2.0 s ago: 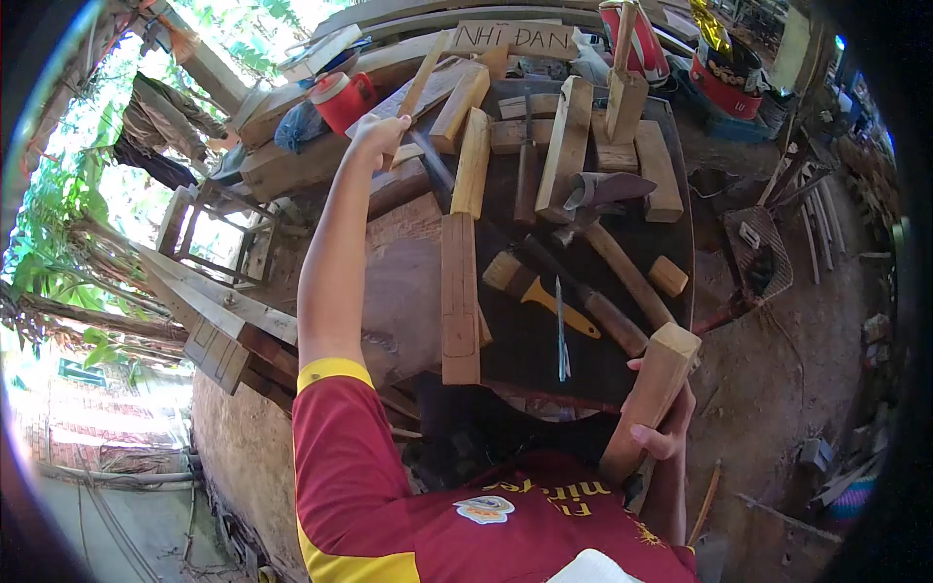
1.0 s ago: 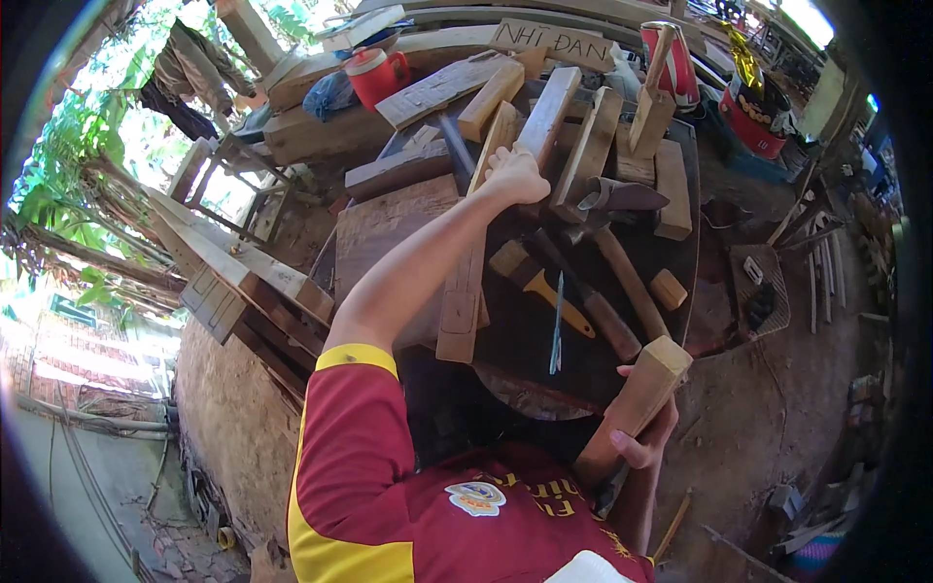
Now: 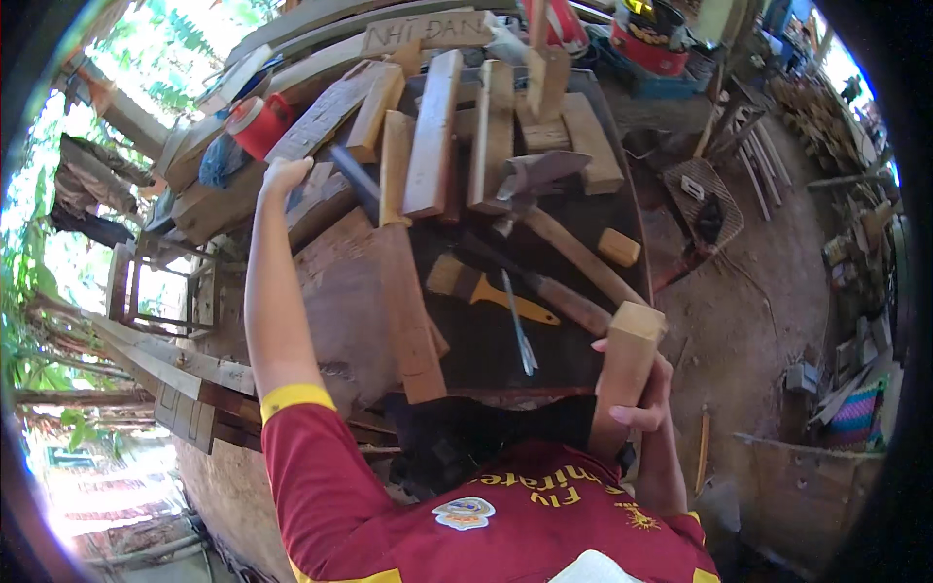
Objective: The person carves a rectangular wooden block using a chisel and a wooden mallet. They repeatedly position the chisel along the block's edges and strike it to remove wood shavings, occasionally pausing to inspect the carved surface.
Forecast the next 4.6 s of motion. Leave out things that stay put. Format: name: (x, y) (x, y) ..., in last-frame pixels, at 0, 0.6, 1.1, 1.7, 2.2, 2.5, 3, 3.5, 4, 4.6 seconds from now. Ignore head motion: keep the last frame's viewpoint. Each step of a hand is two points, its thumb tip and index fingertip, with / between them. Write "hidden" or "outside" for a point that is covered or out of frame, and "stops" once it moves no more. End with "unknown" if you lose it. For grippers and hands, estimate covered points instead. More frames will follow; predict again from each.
long thick wooden mallet block: (624, 376) (639, 378) (628, 375) (623, 376) (622, 372) (616, 361) (578, 250) (571, 245) (573, 254) (573, 254)
wide thin board with knots: (328, 112) (326, 110) (248, 97) (371, 251) (369, 366) (366, 367) (380, 375) (380, 375) (382, 372) (380, 364)
wooden block with pencil markings: (410, 313) (410, 313) (410, 313) (410, 313) (410, 313) (410, 313) (410, 313) (410, 313) (402, 285) (428, 276)
left hand: (307, 161)/(294, 163) (281, 141)/(283, 145) (198, 86)/(190, 101) (370, 356)/(350, 328) (461, 426)/(454, 417) (457, 440)/(421, 416) (313, 429)/(286, 423) (331, 424)/(332, 409) (389, 420)/(396, 403) (400, 413)/(408, 396)
right hand: (617, 410)/(613, 339) (630, 405)/(641, 325) (621, 403)/(626, 320) (615, 406)/(619, 331) (612, 404)/(616, 334) (602, 389)/(618, 334) (596, 266)/(554, 209) (563, 253)/(535, 212) (394, 309)/(443, 280) (439, 267)/(454, 243)

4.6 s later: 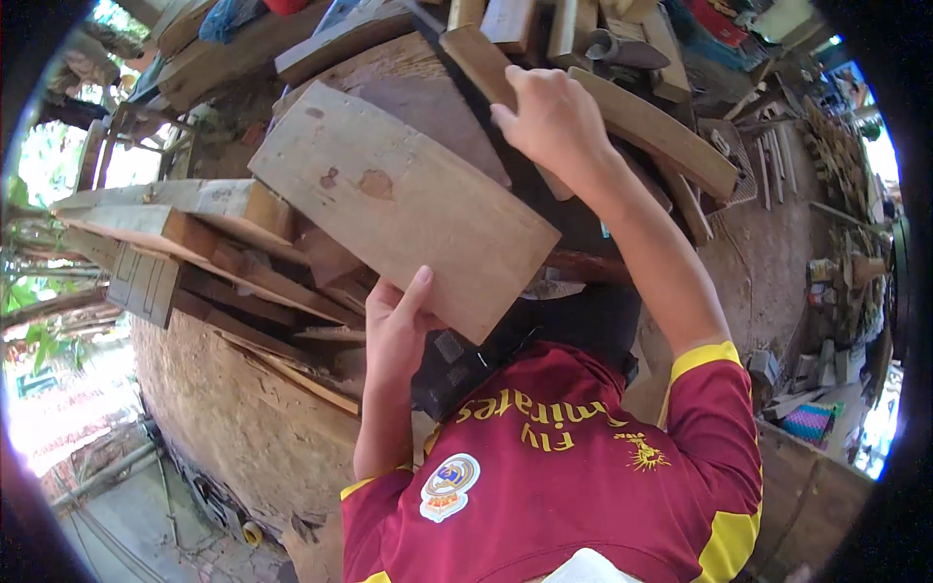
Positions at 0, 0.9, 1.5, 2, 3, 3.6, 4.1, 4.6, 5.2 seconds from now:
wide thin board with knots: (405, 204) (452, 215) (510, 221) (507, 223) (505, 219) (493, 220) (453, 212) (454, 217) (448, 221)
wooden block with pencil markings: (503, 102) (523, 106) stops
broad two-tone brown board: (401, 109) (374, 155) (407, 182) (417, 182) (418, 195) (421, 182) (436, 180) (437, 176) (420, 147)
left hand: (422, 267)/(428, 251) (316, 255)/(332, 246) (453, 296)/(447, 274) (383, 243)/(390, 234) (409, 267)/(409, 254) (398, 266)/(429, 243) (365, 253)/(366, 235) (350, 247)/(367, 232) (329, 246)/(350, 233)
right hand: (499, 109)/(519, 90) (577, 325)/(559, 270) (623, 339)/(615, 309) (602, 341)/(607, 320) (611, 328)/(597, 311) (620, 310)/(595, 292) (576, 305)/(564, 258) (558, 313)/(561, 277) (577, 302)/(583, 242)

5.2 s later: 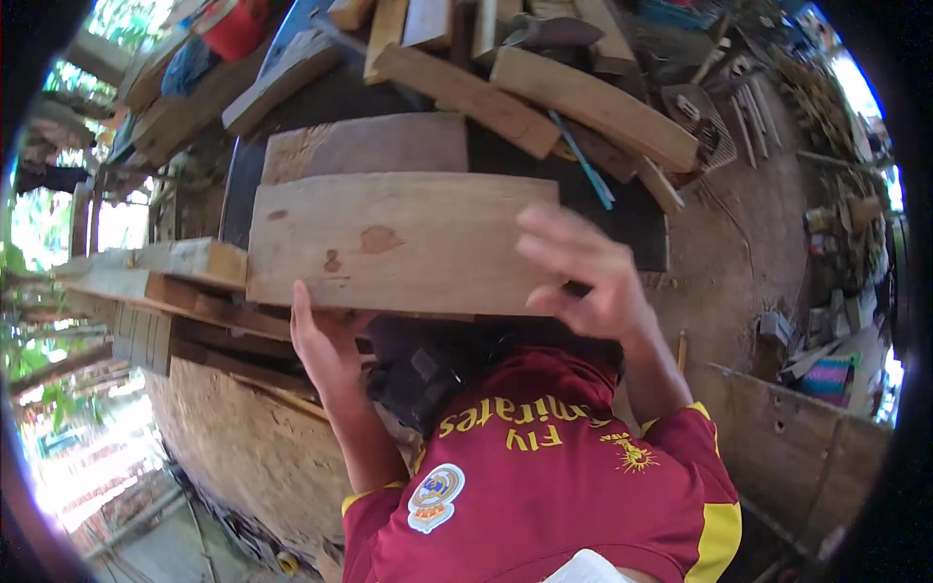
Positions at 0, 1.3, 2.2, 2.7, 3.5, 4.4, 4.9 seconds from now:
long thick wooden mallet block: (598, 105) (710, 209) (655, 186) (640, 181) (658, 182) (672, 178) (677, 181)
wooden block with pencil markings: (468, 98) (469, 100) (353, 256) (364, 236) (371, 234) (373, 228) (384, 248)
left hand: (293, 286)/(314, 269) (469, 130)/(492, 79) (320, 202)/(263, 163) (398, 206)/(365, 148) (449, 279)/(428, 214) (329, 288)/(310, 228) (424, 239)/(402, 197)
right hand: (528, 307)/(525, 245) (697, 277)/(677, 240) (621, 285)/(625, 251) (606, 277)/(613, 242) (614, 248)/(622, 222) (632, 244)/(635, 200) (639, 244)/(639, 201)

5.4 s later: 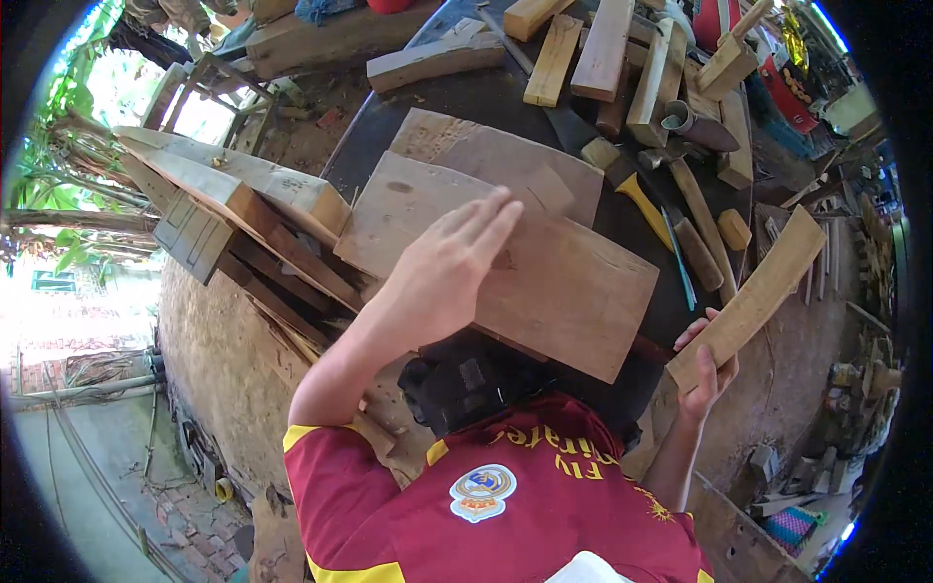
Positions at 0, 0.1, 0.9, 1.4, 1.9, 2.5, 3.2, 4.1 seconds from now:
long thick wooden mallet block: (749, 300) (749, 301) (777, 361) (768, 362) (782, 353) (732, 274) (687, 260) (483, 201)
wooden block with pencil markings: (481, 245) (481, 254) (501, 246) (500, 243) (500, 243) (500, 243) (511, 257) (437, 228)
wooden-handled chisel: (676, 220) (676, 220) (676, 220) (664, 225) (671, 284) (548, 349) (520, 327) (378, 345)
left hand: (475, 268)/(517, 202) (479, 277)/(540, 221) (514, 273)/(569, 219) (675, 264)/(695, 251) (719, 374)/(748, 362) (613, 445)/(654, 424) (582, 417)/(619, 417) (472, 411)/(480, 411)
right hand: (702, 347)/(713, 306) (702, 347)/(712, 306) (723, 364)/(745, 333) (717, 363)/(734, 335) (703, 341)/(723, 330) (674, 350)/(691, 283) (621, 373)/(631, 303) (478, 275)/(475, 228)

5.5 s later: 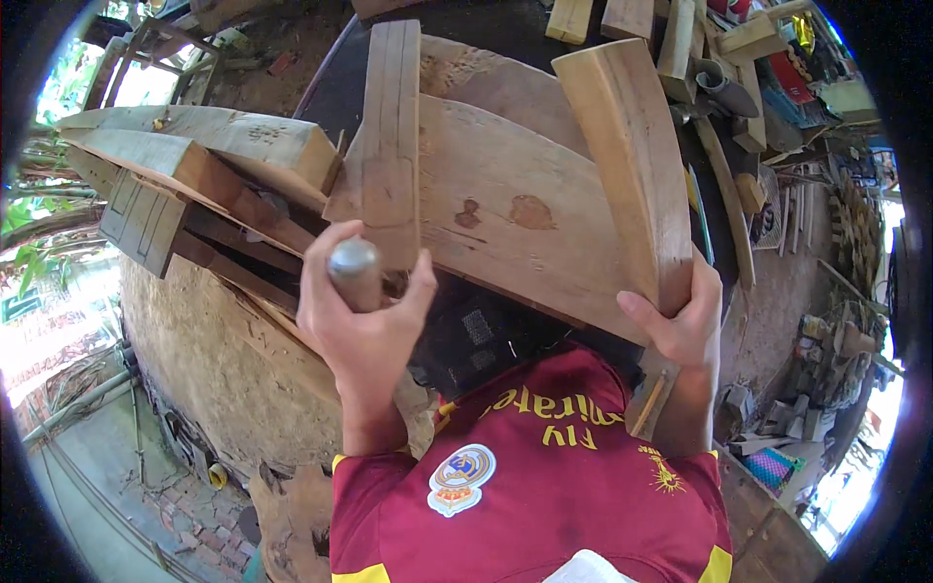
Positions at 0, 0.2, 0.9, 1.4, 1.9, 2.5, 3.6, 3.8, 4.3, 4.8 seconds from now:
long thick wooden mallet block: (634, 175) (635, 171) (770, 280) (794, 313) (772, 270) (705, 236) (695, 217) (677, 212) (670, 193) (690, 207)
wooden block with pencil markings: (391, 146) (479, 180) (602, 208) stops
wooden-handled chisel: (359, 277) (478, 325) (650, 410) (692, 319) (674, 304) (684, 302) (699, 318) (705, 324) (700, 271) (719, 281)
left hand: (418, 256)/(360, 225) (494, 302)/(458, 258) (646, 416)/(635, 411) (720, 348)/(735, 329) (694, 348)/(730, 304) (693, 371)/(723, 330) (668, 362)/(673, 345) (663, 371)/(663, 364) (633, 331)/(646, 317) (617, 309)/(678, 278)
right hand: (623, 298)/(649, 232) (619, 291)/(649, 227) (698, 353)/(707, 276) (720, 362)/(736, 302) (698, 357)/(706, 293) (664, 327)/(687, 280) (667, 292)/(693, 258) (663, 287)/(709, 248) (669, 268)/(715, 221) (725, 131)/(752, 133)

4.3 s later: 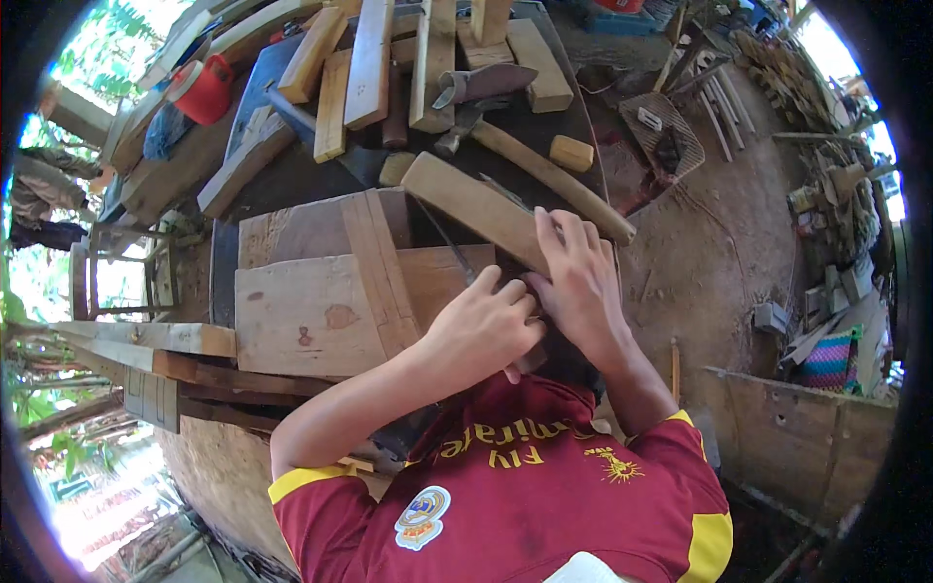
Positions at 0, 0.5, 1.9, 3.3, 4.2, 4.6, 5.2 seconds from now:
short rectangular wooden block: (538, 64) (538, 65) (270, 323) (284, 289) (580, 73) (539, 58) (534, 47)
left hand: (517, 351)/(525, 332) (484, 341)/(522, 286) (505, 310)/(526, 239) (519, 358)/(508, 260) (509, 347)/(502, 255) (513, 348)/(504, 256) (523, 343)/(511, 254)
right hand: (535, 275)/(546, 207) (534, 108)/(564, 87) (341, 327)/(308, 307) (334, 313)/(325, 241) (600, 78)/(624, 89) (541, 87)/(551, 81) (431, 42)/(452, 54)

